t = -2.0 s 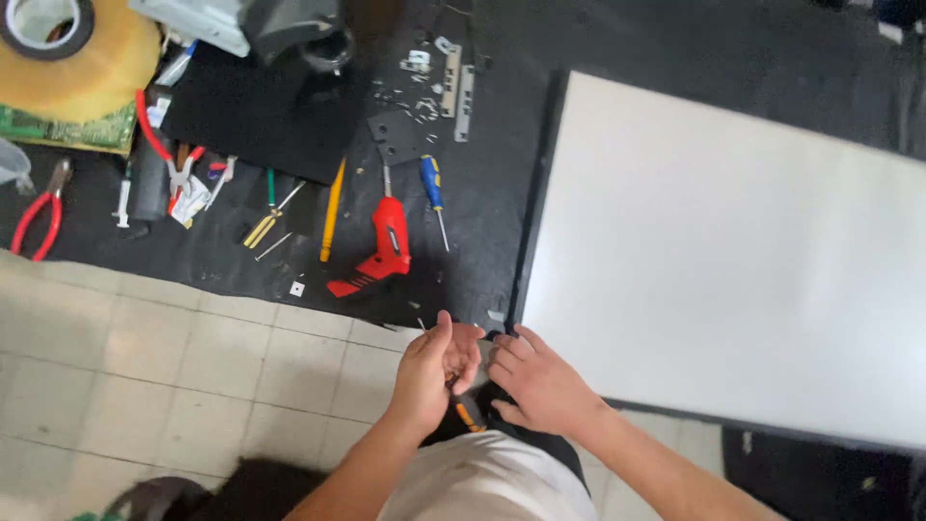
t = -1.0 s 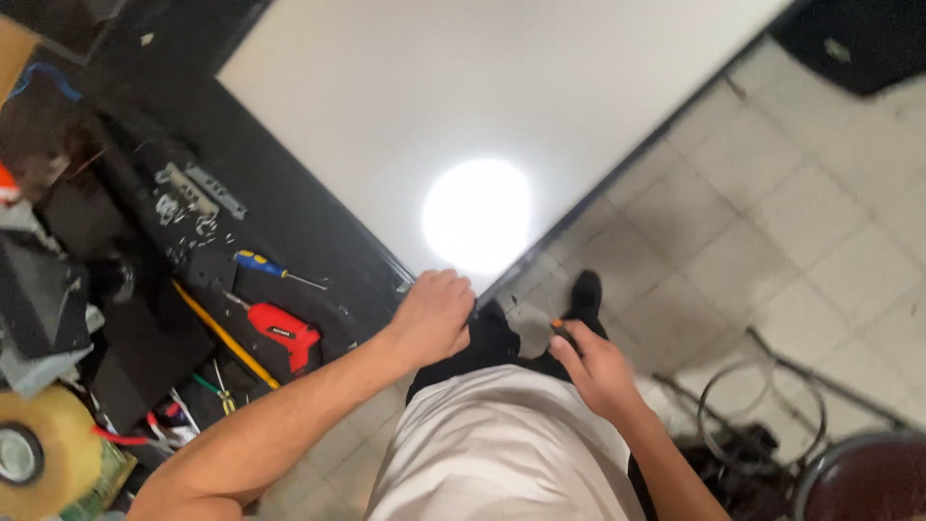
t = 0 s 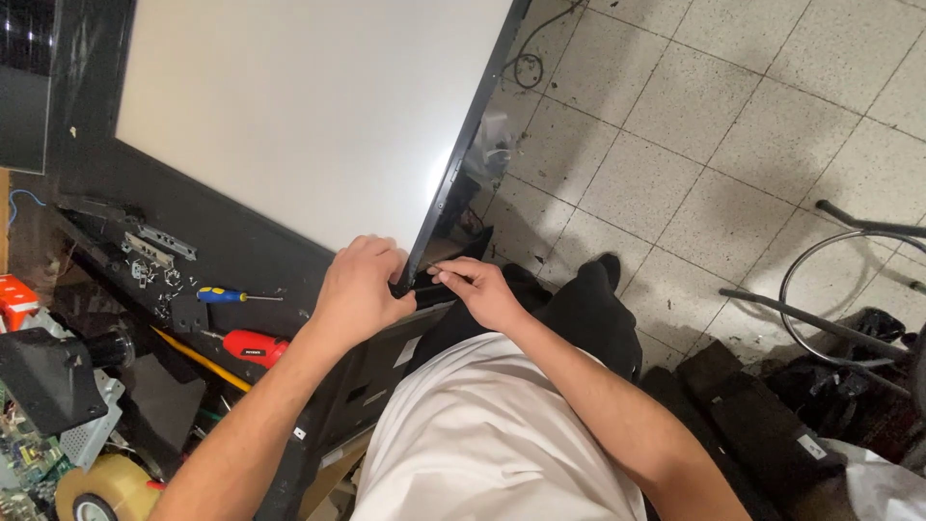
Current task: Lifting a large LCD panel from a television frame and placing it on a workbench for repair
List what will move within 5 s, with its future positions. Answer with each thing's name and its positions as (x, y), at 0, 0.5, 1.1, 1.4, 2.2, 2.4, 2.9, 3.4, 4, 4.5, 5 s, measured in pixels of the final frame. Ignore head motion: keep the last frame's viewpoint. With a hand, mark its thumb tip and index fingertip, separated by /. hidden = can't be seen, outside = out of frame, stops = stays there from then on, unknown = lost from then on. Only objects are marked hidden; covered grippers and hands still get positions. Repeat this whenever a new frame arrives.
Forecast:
white LCD panel with black frame: (311, 101) (308, 102) (306, 102) (307, 102) (305, 106) (305, 107) (305, 107) (304, 107) (306, 108) (314, 98) (307, 72)
black and orange screwdriver: (438, 274) (438, 259) (437, 259) (437, 259) (434, 260) (434, 261) (435, 260) (433, 260) (434, 254) (472, 283) (493, 196)
left hand: (418, 294)/(390, 290) (417, 293)/(389, 289) (417, 292)/(391, 288) (417, 293)/(389, 290) (417, 292)/(391, 288) (416, 293)/(391, 288) (418, 292)/(390, 289) (417, 292)/(392, 289) (417, 290)/(389, 290) (419, 290)/(396, 293) (475, 151)/(437, 187)
right hand: (443, 272)/(432, 265) (439, 260)/(426, 256) (437, 259)/(425, 259) (436, 259)/(424, 258) (439, 255)/(431, 270) (438, 257)/(429, 270) (435, 254)/(423, 268) (434, 253)/(424, 270) (433, 252)/(429, 262) (476, 288)/(468, 286) (497, 199)/(486, 194)

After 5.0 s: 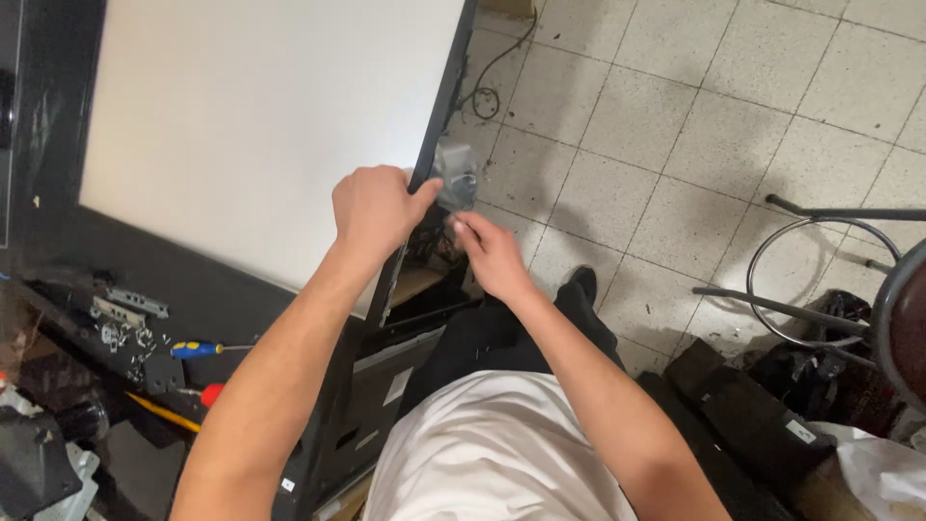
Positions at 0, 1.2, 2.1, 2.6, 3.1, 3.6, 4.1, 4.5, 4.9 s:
white LCD panel with black frame: (268, 123) (296, 63) (302, 38) (301, 31) (304, 28) (297, 30) (297, 24) (292, 23) (290, 28)
black and orange screwdriver: (456, 221) hidden (462, 159) (468, 165) (461, 186) (473, 157) (473, 177) (527, 197) (501, 236)
left hand: (432, 181)/(400, 218) (440, 164)/(403, 202) (436, 174)/(400, 202) (434, 175)/(399, 200) (436, 172)/(400, 200) (437, 174)/(401, 204) (439, 171)/(403, 202) (439, 166)/(404, 201) (433, 178)/(397, 197)
right hand: (460, 223)/(449, 220) (452, 110)/(450, 105) (450, 118)/(451, 111) (451, 124)/(451, 116) (450, 133)/(447, 129) (456, 120)/(454, 112) (456, 120)/(454, 113) (532, 122)/(527, 124) (516, 246)/(503, 261)

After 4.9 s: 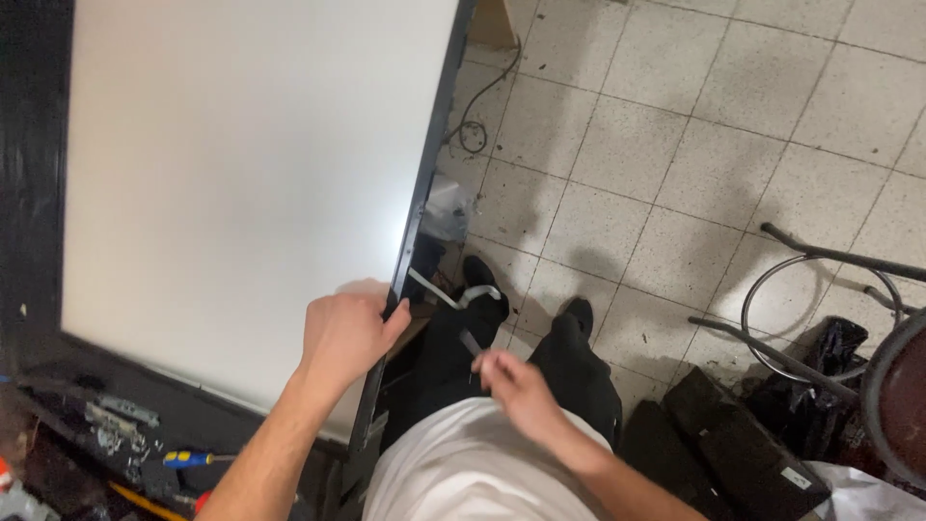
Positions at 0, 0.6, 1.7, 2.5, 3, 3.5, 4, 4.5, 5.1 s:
white LCD panel with black frame: (246, 181) (255, 191) (255, 190) (257, 191) (256, 190) (255, 188) (257, 179) (260, 173) (260, 162)
black and orange screwdriver: (475, 349) (431, 242) (431, 247) (429, 247) (428, 245) (427, 245) (429, 238) (426, 244) (452, 228)
left hand: (401, 305)/(366, 330) (408, 301)/(371, 341) (407, 306)/(367, 341) (408, 304)/(369, 341) (409, 307)/(370, 342) (404, 312)/(362, 343) (410, 290)/(369, 330) (410, 287)/(370, 329) (436, 252)/(395, 275)
right hand: (489, 363)/(478, 373) (437, 234)/(454, 274) (432, 240)/(443, 275) (432, 238)/(439, 272) (428, 235)/(436, 268) (432, 243)/(460, 277) (422, 240)/(427, 262) (429, 246)/(463, 270) (455, 224)/(478, 263)

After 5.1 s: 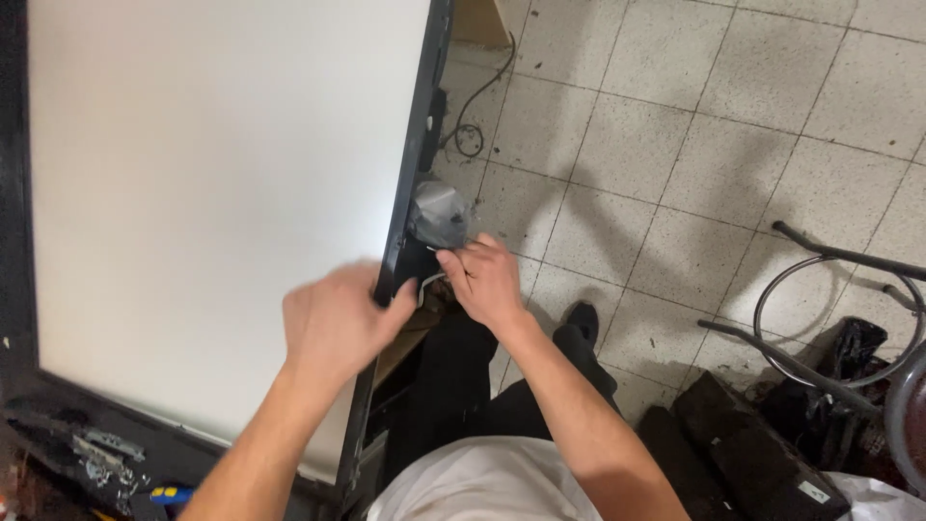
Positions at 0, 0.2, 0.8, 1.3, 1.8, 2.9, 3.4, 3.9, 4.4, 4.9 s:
white LCD panel with black frame: (214, 200) (212, 189) (179, 118) outside outside outside outside outside outside outside
black and orange screwdriver: (437, 250) (440, 244) hidden hidden (455, 56) (491, 77) (496, 70) (506, 54) (506, 57) outside
left hand: (416, 284)/(374, 309) (409, 234)/(377, 252) (446, 4)/(395, 35) (458, 12)/(409, 70) (459, 8)/(412, 51) (452, 28)/(415, 57) (452, 23)/(418, 54) (450, 1)/(415, 47) outside/(419, 41) outside
right hand: (440, 247)/(467, 286) (442, 242)/(466, 281) (472, 152)/(491, 208) (488, 21)/(497, 85) (462, 37)/(481, 94) (447, 45)/(450, 61) (446, 14)/(452, 43) outside/(456, 24) (443, 4)/(455, 35) outside

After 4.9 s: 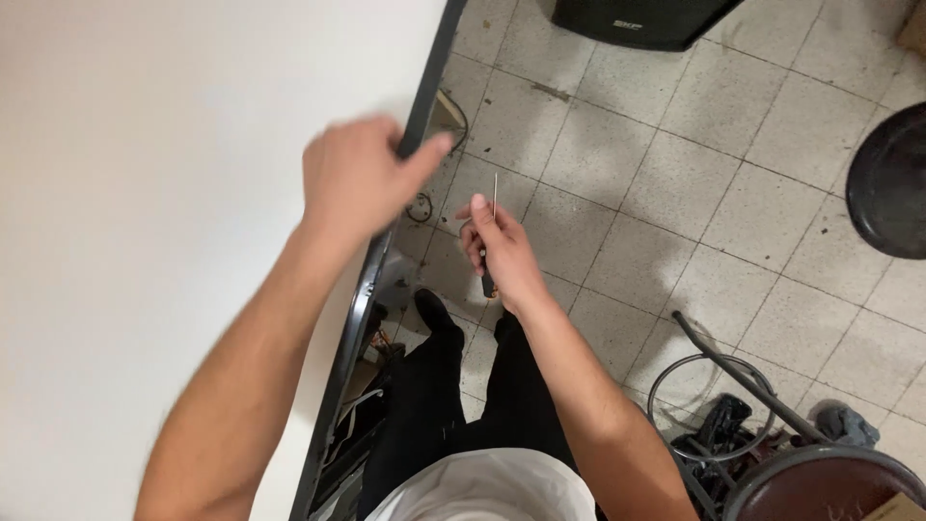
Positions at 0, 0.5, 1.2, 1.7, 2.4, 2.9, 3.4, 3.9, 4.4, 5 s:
white LCD panel with black frame: (174, 232) (180, 170) (124, 108) (145, 83) (177, 2) outside outside outside (103, 48) (30, 2)
black and orange screwdriver: (489, 265) (533, 242) (554, 156) outside outside outside (484, 19) outside outside outside
left hand: (439, 140)/(404, 169) outside outside/(474, 23) outside outside outside outside outside outside outside
right hand: (479, 196)/(458, 220) (508, 196)/(500, 218) (551, 97)/(532, 133) outside outside outside/(470, 7) (484, 21)/(475, 25) outside outside outside

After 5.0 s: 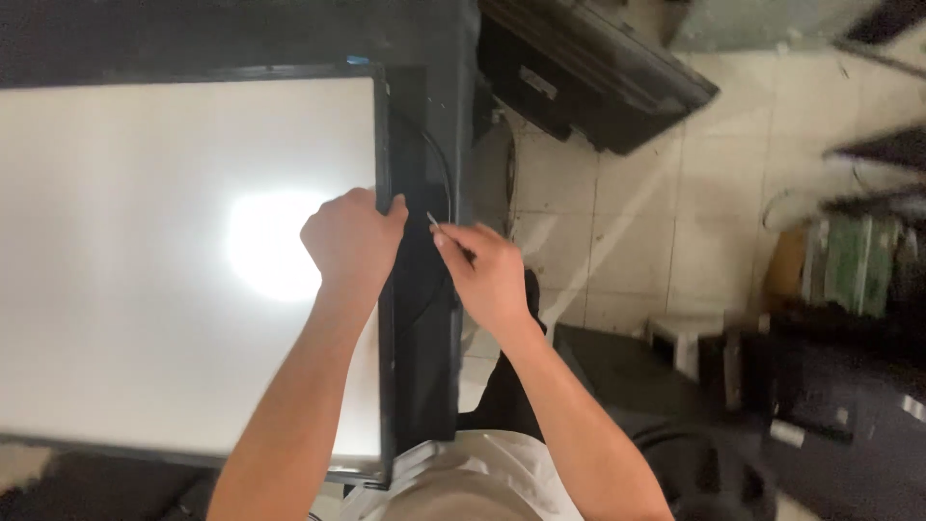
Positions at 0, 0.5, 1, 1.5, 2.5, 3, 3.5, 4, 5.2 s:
white LCD panel with black frame: (166, 268) (155, 241) (138, 246) (226, 224) (251, 220) (249, 219) (242, 220) (233, 218) outside
black and orange screwdriver: (454, 242) (422, 121) (450, 131) (509, 185) (492, 183) (487, 178) (486, 182) (511, 173) outside
left hand: (400, 201)/(375, 236) (393, 152)/(369, 198) (399, 212)/(385, 230) (466, 235)/(452, 246) (468, 222)/(457, 251) (464, 228)/(455, 254) (469, 230)/(454, 253) (477, 219)/(452, 254) outside
right hand: (445, 235)/(439, 229) (414, 115)/(410, 116) (441, 126)/(435, 124) (492, 178)/(488, 178) (482, 170)/(469, 169) (481, 166)/(469, 171) (496, 177)/(487, 181) (523, 173)/(518, 185) (349, 414)/(345, 353)

